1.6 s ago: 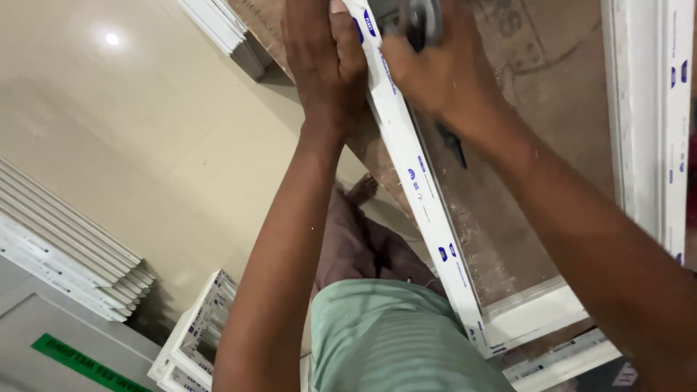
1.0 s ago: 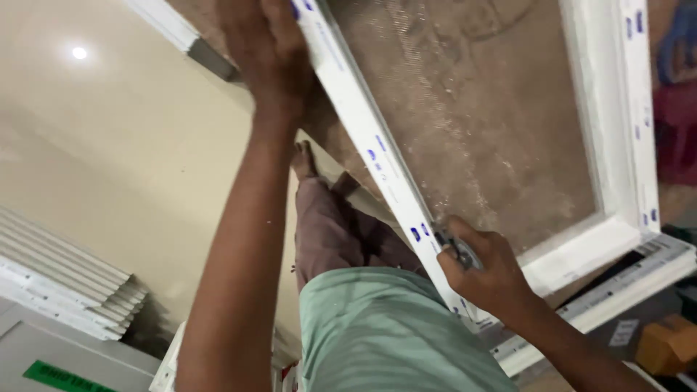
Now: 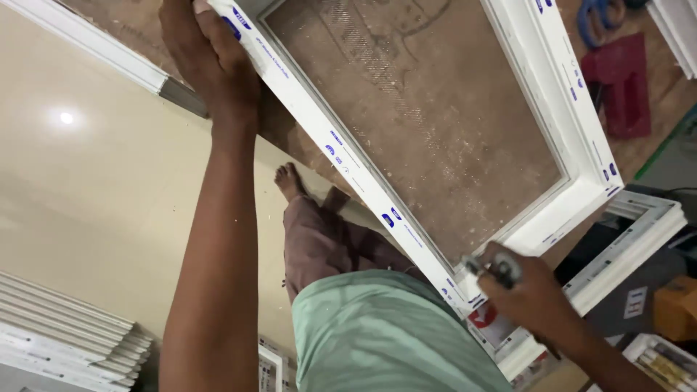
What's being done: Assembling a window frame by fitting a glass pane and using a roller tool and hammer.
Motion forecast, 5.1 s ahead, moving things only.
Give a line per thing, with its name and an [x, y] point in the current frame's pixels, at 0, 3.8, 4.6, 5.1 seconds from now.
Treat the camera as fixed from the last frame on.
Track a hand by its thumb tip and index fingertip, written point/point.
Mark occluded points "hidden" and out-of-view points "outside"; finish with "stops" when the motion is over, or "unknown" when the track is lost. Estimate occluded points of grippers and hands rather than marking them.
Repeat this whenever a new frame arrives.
white window frame with mesh screen: [425, 114] [425, 79] [425, 83] [425, 85]
black two-wheeled roller tool: [501, 274] [551, 71] outside [590, 155]
left hand: [203, 14]/outside outside unknown
right hand: [478, 281]/[480, 251] [526, 79]/[553, 78] outside [568, 158]/[576, 150]

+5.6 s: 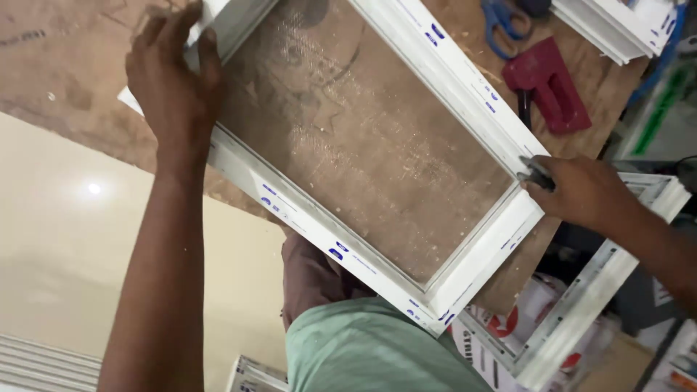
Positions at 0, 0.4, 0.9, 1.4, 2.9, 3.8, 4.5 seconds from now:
white window frame with mesh screen: [354, 136] [367, 137] [367, 140] [372, 127] [363, 134] stops
black two-wheeled roller tool: [541, 176] [510, 296] [446, 324] [443, 318] [459, 302] [536, 214] [491, 269]
left hand: [201, 40]/[197, 12] [213, 52]/[209, 20] [416, 42]/outside [458, 56]/[454, 28] [446, 60]/[440, 22] [458, 57]/[439, 28] [452, 57]/[434, 30]
right hand: [529, 191]/[537, 169] [495, 298]/[494, 307] [433, 319]/[448, 325] [432, 312]/[446, 322] [445, 296]/[455, 302] [524, 203]/[534, 209] [480, 259]/[484, 270]

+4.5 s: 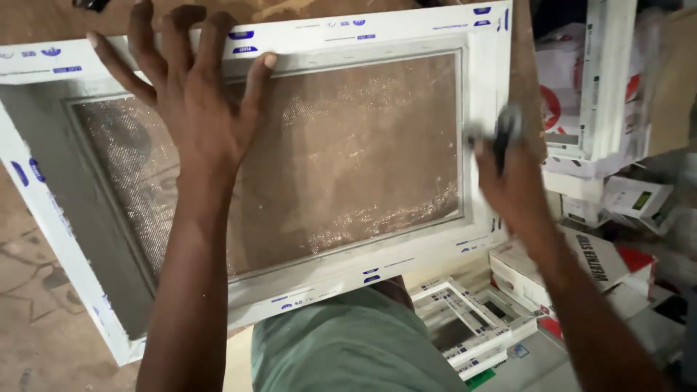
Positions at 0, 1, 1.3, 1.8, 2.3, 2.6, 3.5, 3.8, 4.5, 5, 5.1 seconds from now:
white window frame with mesh screen: [289, 166] [314, 160] [314, 160] [366, 148] [350, 175] [343, 180] [336, 174] [329, 171] [323, 176] stops
black two-wheeled roller tool: [499, 147] [517, 224] [458, 250] [500, 235] [289, 318] [278, 316] [270, 302] [258, 300] [257, 264] [241, 225] [232, 205]
left hand: [275, 51]/[231, 28] [401, 227]/[403, 179] [312, 220]/[318, 188] [142, 256]/[125, 244] [41, 175]/[7, 126] [45, 158]/[26, 104] [49, 154]/[33, 102] [42, 150]/[31, 105] [32, 157]/[23, 110] stops
right hand: [482, 148]/[494, 150] [505, 221]/[504, 213] [458, 254]/[450, 236] [485, 240]/[482, 225] [240, 340]/[254, 316] [224, 335]/[240, 321] [219, 316]/[238, 313] [205, 313]/[230, 314] [192, 279]/[218, 278] [163, 237]/[185, 234] [156, 226]/[178, 225]

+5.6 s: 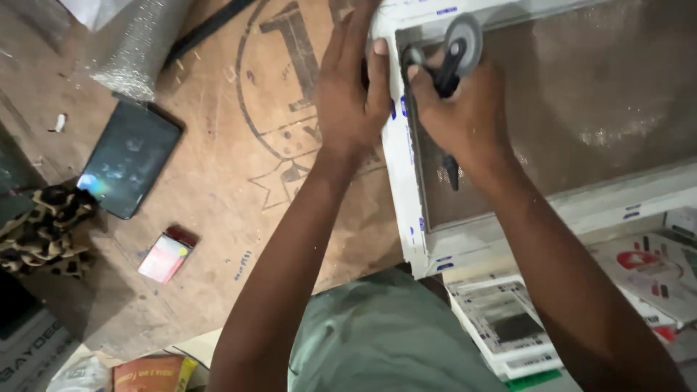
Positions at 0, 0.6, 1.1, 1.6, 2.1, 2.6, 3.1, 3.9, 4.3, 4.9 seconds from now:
white window frame with mesh screen: [572, 109] [567, 104] [572, 108] [579, 121] [584, 116] [585, 122] [601, 114] [666, 118] [657, 143] outside
black two-wheeled roller tool: [444, 76] [446, 73] [453, 239] [433, 50] outside outside stops
left hand: [375, 42]/outside [373, 43]/[368, 4] [374, 40]/[373, 1] [374, 44]/[370, 4] [372, 51]/outside [376, 43]/outside [384, 43]/outside [537, 223]/[540, 190] [600, 278]/[609, 252] outside
right hand: [415, 81]/[430, 88] [412, 71]/[432, 76] [429, 237]/[444, 238] [410, 55]/[429, 42] outside [533, 108]/[589, 65] [517, 151]/[536, 116] [623, 237]/[632, 203] [674, 244]/[684, 214] outside

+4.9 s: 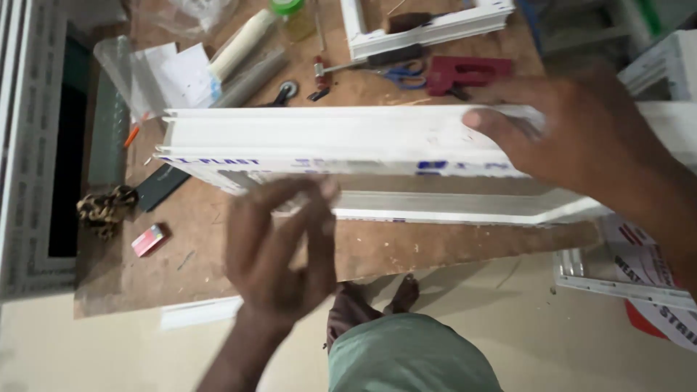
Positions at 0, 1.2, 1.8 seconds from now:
white window frame with mesh screen: [419, 169] [389, 183] [396, 192]
left hand: [323, 206]/[331, 189] [429, 212]/[386, 190] [516, 307]/[519, 285]
right hand: [474, 129]/[486, 106] [464, 140]/[477, 123] [467, 169]/[482, 148]

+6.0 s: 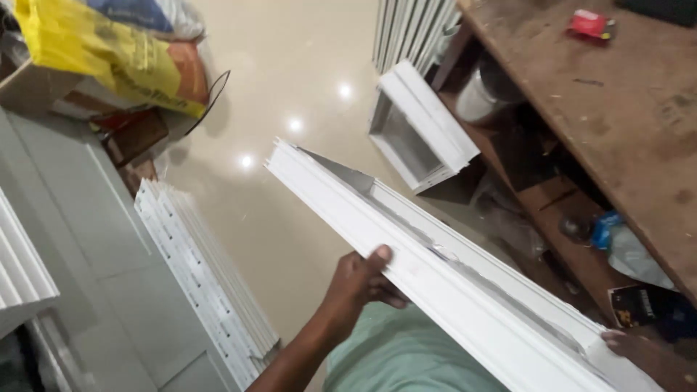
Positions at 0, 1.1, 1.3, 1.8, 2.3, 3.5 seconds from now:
white window frame with mesh screen: [457, 278] [340, 124] [334, 112] [346, 126] [377, 129] [400, 112]
left hand: [388, 250]/[407, 264] [254, 117]/[277, 130] [255, 141]/[263, 158] [197, 198]/[196, 209] [249, 205]/[247, 211] [243, 184]/[241, 187]

